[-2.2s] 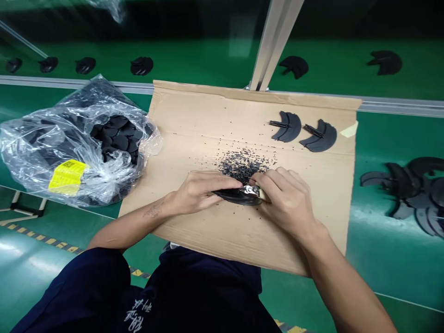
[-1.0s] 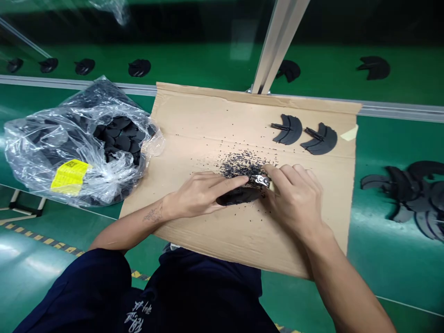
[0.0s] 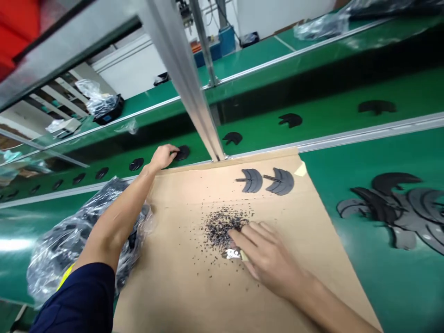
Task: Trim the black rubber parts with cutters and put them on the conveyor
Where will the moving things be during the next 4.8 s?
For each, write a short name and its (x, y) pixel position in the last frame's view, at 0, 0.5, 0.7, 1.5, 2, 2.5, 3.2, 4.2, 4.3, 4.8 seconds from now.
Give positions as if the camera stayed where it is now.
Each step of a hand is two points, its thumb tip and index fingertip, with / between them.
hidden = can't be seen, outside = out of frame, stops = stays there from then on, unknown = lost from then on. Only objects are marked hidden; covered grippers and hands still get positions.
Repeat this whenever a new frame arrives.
cutters with cream handles: (237, 253) (239, 250) (240, 248) (238, 236) (236, 234) (236, 237) (235, 239) (229, 244) (230, 246) (231, 260)
round black rubber assembly: (181, 153) (132, 183) stops
black crescent rubber part: (233, 138) (225, 142) (183, 148) (221, 235) (217, 246) (222, 250) (219, 250) (210, 257) (210, 257) (209, 253)
black rubber disc: hidden hidden hidden hidden (159, 230) (210, 245) (208, 247) (202, 255) stops
left hand: (178, 150)/(180, 150) (217, 140)/(218, 139) (179, 145)/(183, 144) (121, 218)/(124, 219) (149, 233)/(155, 231) (199, 244)/(208, 245) (199, 249)/(208, 231) (205, 254)/(214, 228) (205, 255)/(214, 229) (201, 257)/(208, 235)
right hand: (243, 240)/(230, 233) (244, 238)/(232, 231) (241, 236)/(226, 220) (212, 233)/(234, 238) (211, 242)/(226, 237) (213, 247)/(217, 234) (209, 248)/(223, 244) (206, 252)/(225, 252) (206, 254)/(224, 253) (211, 258)/(214, 256)

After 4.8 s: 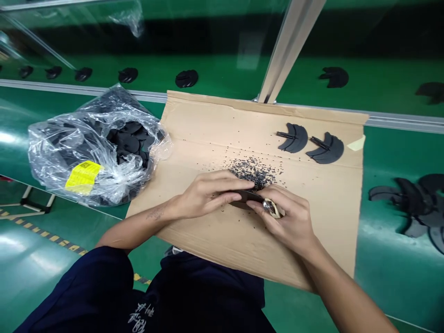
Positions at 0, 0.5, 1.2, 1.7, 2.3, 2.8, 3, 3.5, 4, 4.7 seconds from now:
cutters with cream handles: (272, 208) (270, 214) (265, 222) (267, 198) (254, 203) (260, 198) (254, 196) (253, 198) (265, 183) (272, 216)
black crescent rubber part: (251, 196) (246, 199) (245, 203) (239, 193) (238, 201) (241, 204) (239, 203) (238, 200) (227, 183) (243, 198)
black rubber disc: (239, 194) (233, 194) (233, 198) (231, 193) (229, 201) (232, 205) (231, 204) (229, 199) (219, 178) (232, 193)
left hand: (239, 197)/(259, 180) (243, 203)/(254, 183) (243, 209)/(250, 196) (240, 203)/(248, 188) (240, 210)/(249, 198) (243, 211)/(249, 197) (242, 207)/(249, 195) (245, 207)/(251, 197) (230, 171)/(232, 163) (236, 194)/(246, 188)
right hand: (248, 201)/(249, 200) (249, 203)/(248, 205) (252, 206)/(246, 205) (253, 195)/(252, 192) (255, 197)/(253, 200) (260, 195)/(258, 199) (262, 192)/(259, 197) (256, 196)/(250, 188) (264, 187)/(260, 170) (259, 207)/(257, 202)

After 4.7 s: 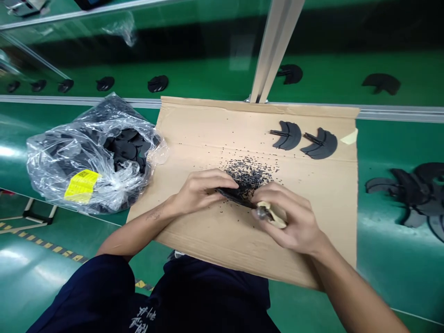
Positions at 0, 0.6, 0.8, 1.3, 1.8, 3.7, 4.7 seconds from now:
cutters with cream handles: (268, 214) (257, 204) (258, 198) (255, 198) (255, 201) (265, 190) (282, 187)
black crescent rubber part: (237, 197) (236, 202) (236, 203) (237, 202) (237, 204) (181, 82) (181, 82)
black crescent rubber part: (291, 74) (291, 74) (291, 74) (291, 74) (291, 74) hidden (254, 193)
black rubber disc: (227, 192) (227, 198) (227, 199) (227, 198) (227, 202) (178, 82) (178, 82)
right hand: (255, 206)/(252, 201) (257, 197)/(254, 190) (257, 191)/(257, 186) (260, 191)/(255, 188) (265, 192)/(255, 189) (275, 192)/(268, 185) (260, 183)/(273, 194)

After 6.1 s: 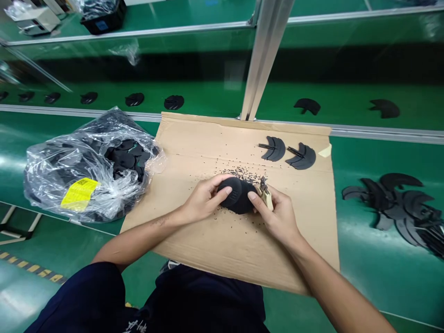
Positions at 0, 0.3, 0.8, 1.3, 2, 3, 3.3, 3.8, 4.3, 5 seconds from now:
cutters with cream handles: (266, 193) (259, 202) (251, 216) (252, 222) (260, 216) (249, 202) (248, 203) (248, 206) (249, 200) (252, 227)
black crescent rubber part: (243, 197) (238, 205) (234, 203) (234, 207) (238, 205) (227, 203) (228, 205) (229, 208) (227, 205) (232, 204)
black rubber disc: (229, 191) (231, 202) (225, 201) (223, 205) (226, 202) (219, 203) (219, 205) (221, 208) (218, 208) (226, 204)
left hand: (231, 188)/(236, 178) (234, 201)/(247, 189) (236, 207)/(242, 194) (234, 209)/(240, 198) (235, 209)/(242, 195) (230, 207)/(235, 194) (230, 208)/(235, 196) (231, 211)/(236, 201) (230, 207)/(237, 194) (221, 196)/(237, 193)
right hand: (248, 190)/(255, 200) (244, 197)/(247, 200) (244, 206)/(238, 203) (245, 210)/(238, 207) (243, 207)/(240, 207) (246, 198)/(243, 195) (247, 197)/(244, 195) (252, 196)/(248, 200) (252, 197)/(247, 194) (244, 210)/(236, 204)

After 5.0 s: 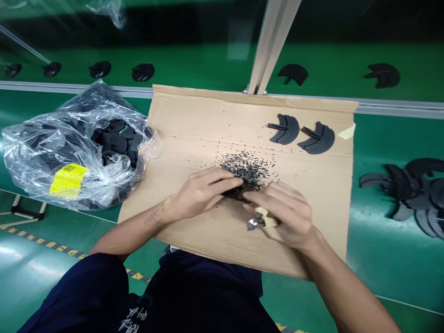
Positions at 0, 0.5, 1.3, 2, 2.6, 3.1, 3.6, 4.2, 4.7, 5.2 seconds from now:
cutters with cream handles: (259, 220) (259, 194) (256, 202) (266, 180) (261, 190) (263, 190) (271, 194) (276, 186) (275, 187) (277, 183)
black crescent rubber part: (236, 192) (237, 198) (239, 208) (221, 170) (174, 70) stops
black crescent rubber part: (293, 73) (293, 73) (293, 73) (293, 73) (293, 73) (281, 13) (242, 199) (248, 192) (248, 192) (249, 188)
black rubber disc: (229, 191) (224, 194) (226, 204) (212, 170) (172, 70) stops
left hand: (224, 184)/(243, 182) (229, 192)/(242, 187) (232, 203)/(246, 197) (211, 153)/(224, 161) (242, 66)/(237, 71) (238, 62)/(235, 59) (224, 185)/(227, 184) (127, 128)/(135, 124) (122, 134)/(128, 127) (209, 171)/(207, 148)
right hand: (250, 201)/(242, 194) (265, 184)/(254, 179) (259, 188)/(253, 184) (271, 181)/(264, 173) (270, 191)/(263, 187) (269, 188)/(262, 172) (247, 188)/(251, 189) (253, 180)/(266, 191) (253, 181)/(266, 191) (254, 178)/(272, 193)

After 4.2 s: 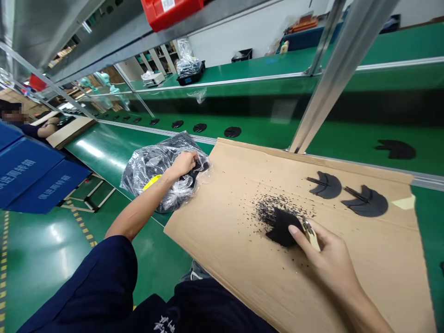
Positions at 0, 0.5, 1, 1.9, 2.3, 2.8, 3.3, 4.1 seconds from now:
cutters with cream handles: (310, 233) (309, 235) (311, 230) (309, 232) (308, 235) (291, 241) (286, 247) (295, 259)
black crescent rubber part: (284, 228) (283, 228) (284, 227) (284, 226) (283, 227) (275, 234) (271, 230) (273, 234)
black rubber disc: hidden hidden (248, 207) (268, 219) (267, 220) (267, 233) (262, 228) (261, 230)
left hand: (190, 162)/(195, 161) (187, 165)/(191, 162) (251, 204)/(251, 188) (271, 219)/(277, 203) (272, 221)/(280, 208) (264, 229)/(284, 223) (268, 231)/(275, 225) (275, 241)/(281, 231)
right hand: (288, 221)/(301, 238) (288, 222)/(301, 238) (289, 219)/(307, 241) (287, 221)/(296, 237) (285, 224)/(291, 231) (282, 233)/(277, 231) (281, 236)/(275, 234) (280, 243)/(274, 239)

